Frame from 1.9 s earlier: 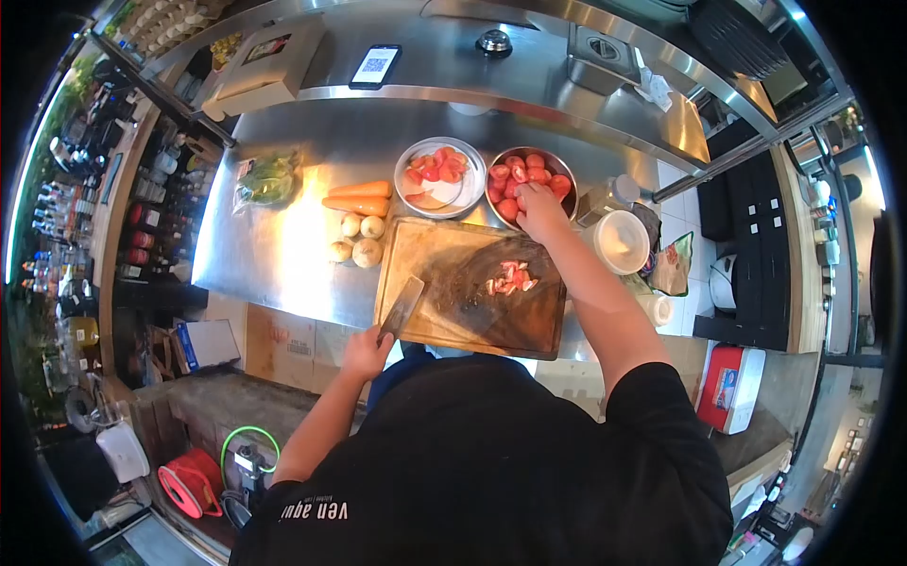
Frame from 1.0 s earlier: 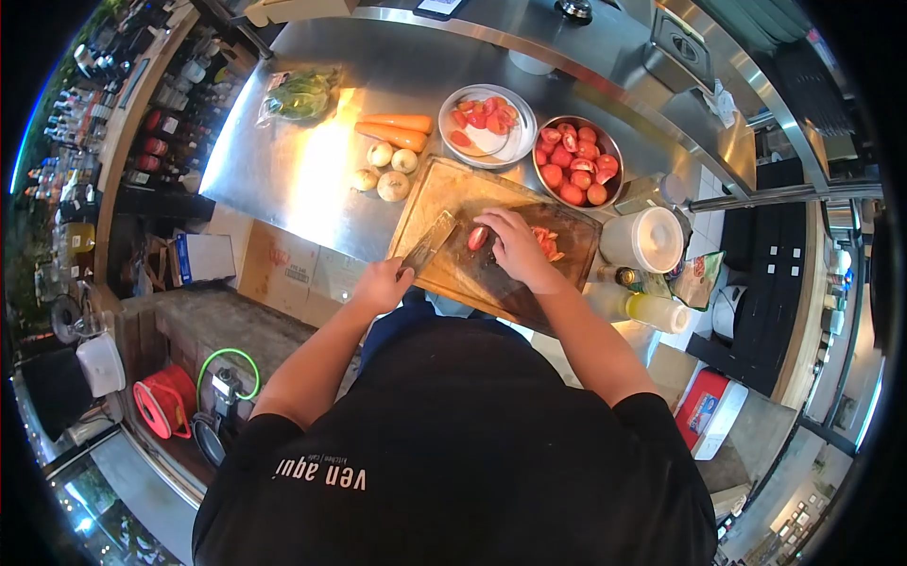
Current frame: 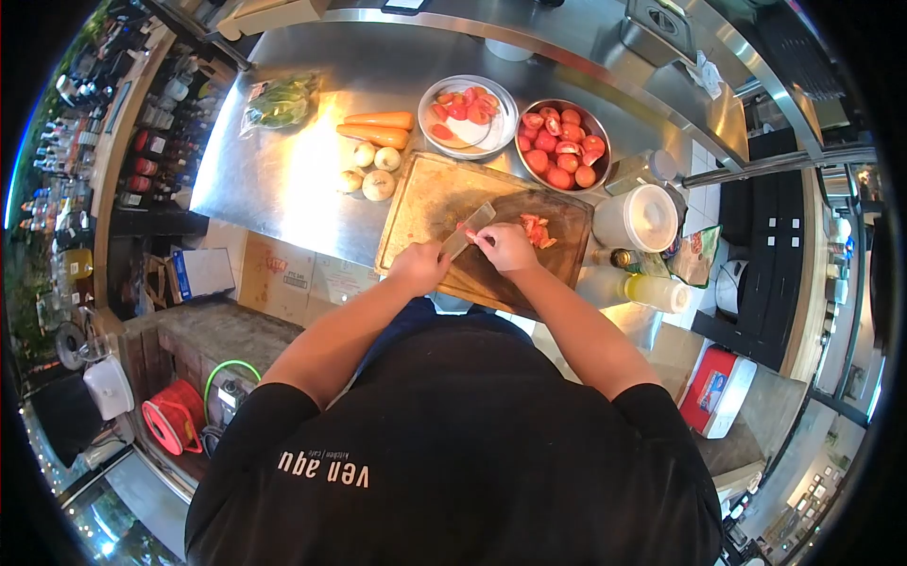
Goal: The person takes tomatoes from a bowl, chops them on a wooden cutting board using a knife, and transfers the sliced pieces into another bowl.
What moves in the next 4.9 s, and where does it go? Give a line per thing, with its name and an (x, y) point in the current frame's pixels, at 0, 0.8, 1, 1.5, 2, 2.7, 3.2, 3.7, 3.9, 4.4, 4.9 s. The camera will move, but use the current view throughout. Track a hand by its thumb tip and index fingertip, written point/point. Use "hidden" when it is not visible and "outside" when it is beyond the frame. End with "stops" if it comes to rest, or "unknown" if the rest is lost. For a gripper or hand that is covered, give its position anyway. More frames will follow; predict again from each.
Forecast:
kitchen knife: (465, 233) (397, 255) (397, 250) (400, 250) (408, 247) (437, 229) (462, 225) (428, 266) (408, 251) (403, 232) (435, 220)
tomato wedge: (466, 231) (456, 246) (444, 237) (497, 129) stops
tomato wedge: hidden hidden hidden (554, 124) (532, 154) (462, 229) (470, 232) (464, 227) (463, 227) (455, 204) hidden
left hand: (447, 252)/(433, 255) (383, 278)/(374, 283) (383, 273)/(374, 278) (387, 273)/(378, 274) (394, 269)/(381, 274) (418, 256)/(408, 258) (442, 245)/(430, 244) (409, 283)/(395, 284) (393, 273)/(380, 275) (383, 250)/(374, 250) (415, 236)/(408, 235)
right hand: (476, 235)/(480, 235) (485, 242)/(481, 227) (453, 248)/(444, 241) (555, 131)/(555, 119) (525, 162)/(526, 150) (471, 230)/(473, 225) (471, 232)/(474, 229) (480, 233)/(478, 229) (496, 243)/(495, 238) (453, 210)/(456, 200) (545, 131)/(552, 109)

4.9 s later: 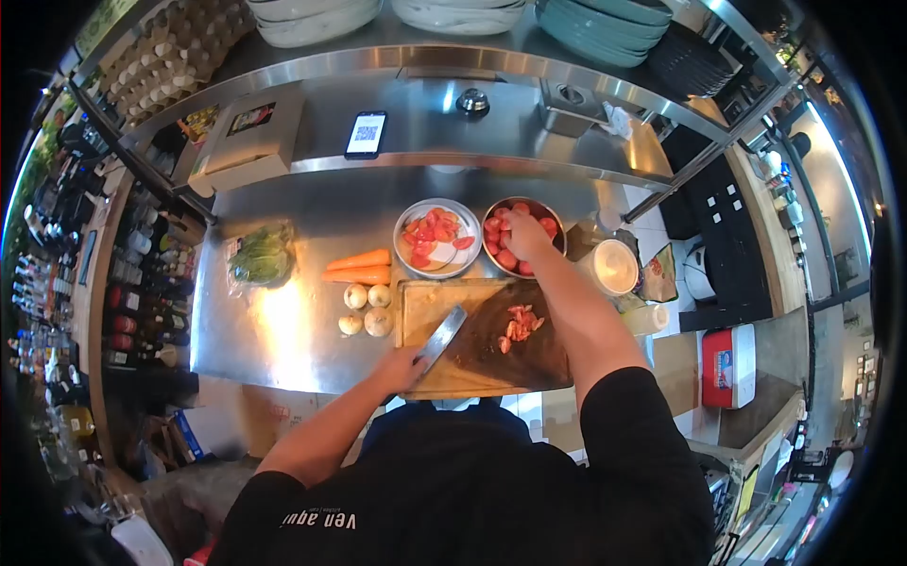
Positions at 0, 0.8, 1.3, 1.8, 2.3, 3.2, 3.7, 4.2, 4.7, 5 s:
kitchen knife: (439, 338) (444, 344) (452, 346) (471, 335) (461, 372) (432, 369) (430, 363) (437, 358) (434, 367) (430, 368)
tomato wedge: (503, 216) (479, 335) (478, 334) (482, 336) (478, 337) (477, 347) hidden hidden hidden hidden
left hand: (427, 357)/(418, 358) (437, 364)/(427, 363) (444, 368)/(435, 364) (462, 353)/(451, 353) (445, 392)/(433, 395) (423, 392)/(412, 395) (420, 386)/(409, 386) (429, 382)/(418, 383) (427, 389)/(416, 392) (422, 391)/(411, 392)
right hand: (505, 231)/(504, 209) (481, 324)/(478, 323) (486, 330)/(485, 327) (485, 333)/(486, 336) (491, 332)/(488, 329) (483, 345)/(479, 340) (476, 313)/(473, 306) (509, 336)/(500, 319) (517, 310)/(512, 297) (535, 231)/(548, 216)

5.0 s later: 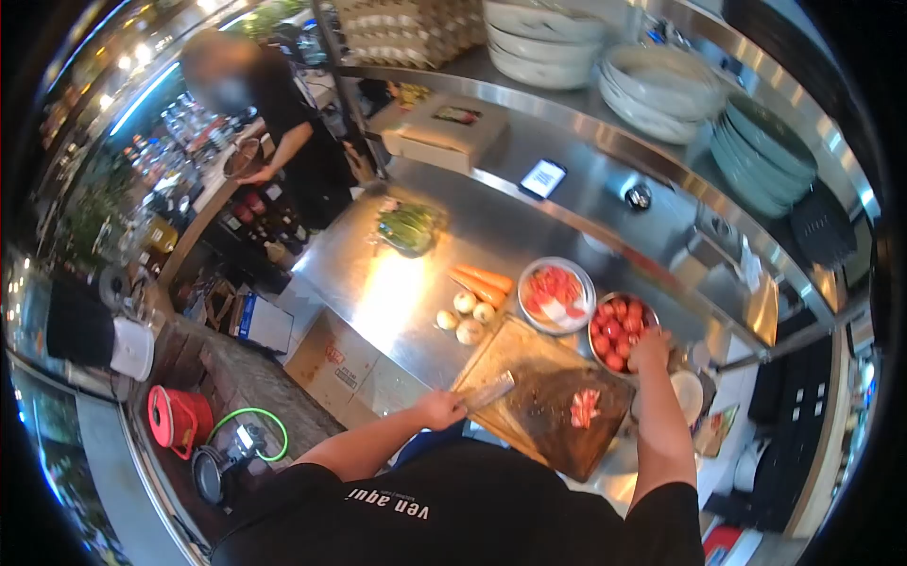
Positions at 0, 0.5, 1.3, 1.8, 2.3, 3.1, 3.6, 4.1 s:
kitchen knife: (485, 393) (488, 398) (492, 391) (506, 387) (512, 380) (522, 369) (527, 374) (526, 389)
tomato wedge: hidden hidden hidden hidden (642, 334) (550, 374) stops
left hand: (465, 406)/(457, 402) (467, 410)/(460, 408) (474, 404)/(464, 399) (486, 400)/(478, 395) (492, 389)/(481, 386) (501, 378)/(491, 376) (509, 383)/(499, 379) (505, 395)/(497, 392)
right hand: (636, 334)/(654, 328) (643, 351)/(655, 335) (665, 339)/(661, 325) (630, 338)/(635, 332) (635, 340)/(635, 334) (557, 378)/(562, 371) (555, 379)/(558, 377) (559, 382)/(560, 381)

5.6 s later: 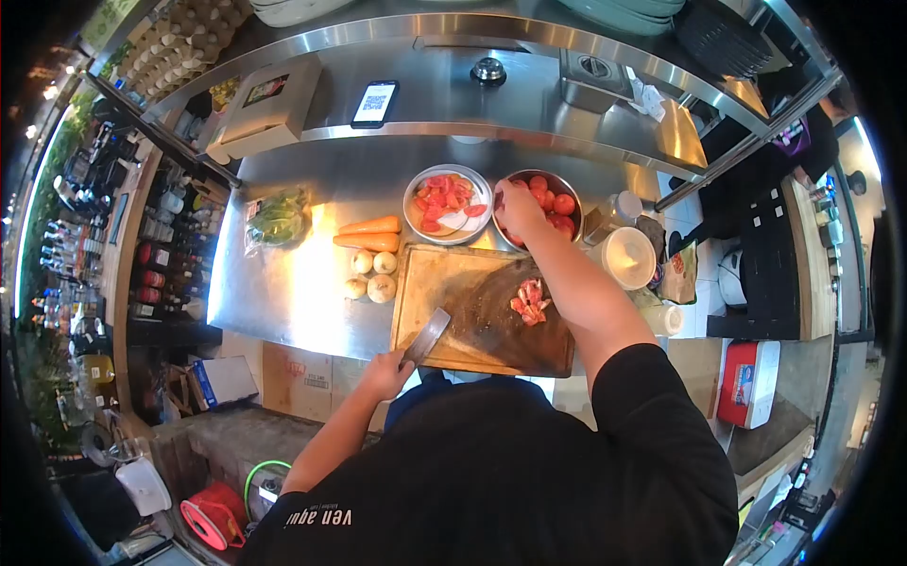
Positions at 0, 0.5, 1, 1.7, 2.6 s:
kitchen knife: (425, 338) (430, 335) (418, 324) (446, 313) (444, 350)
tomato wedge: hidden (508, 208) (463, 305) (468, 310) (470, 309)
left hand: (411, 360)/(401, 360) (418, 357)/(406, 359) (407, 348)/(397, 349) (434, 335)/(426, 334) (425, 367)/(415, 369)
right hand: (499, 203)/(499, 184) (512, 224)/(509, 217) (468, 318)/(466, 312) (472, 309)/(474, 304) (481, 309)/(478, 299)

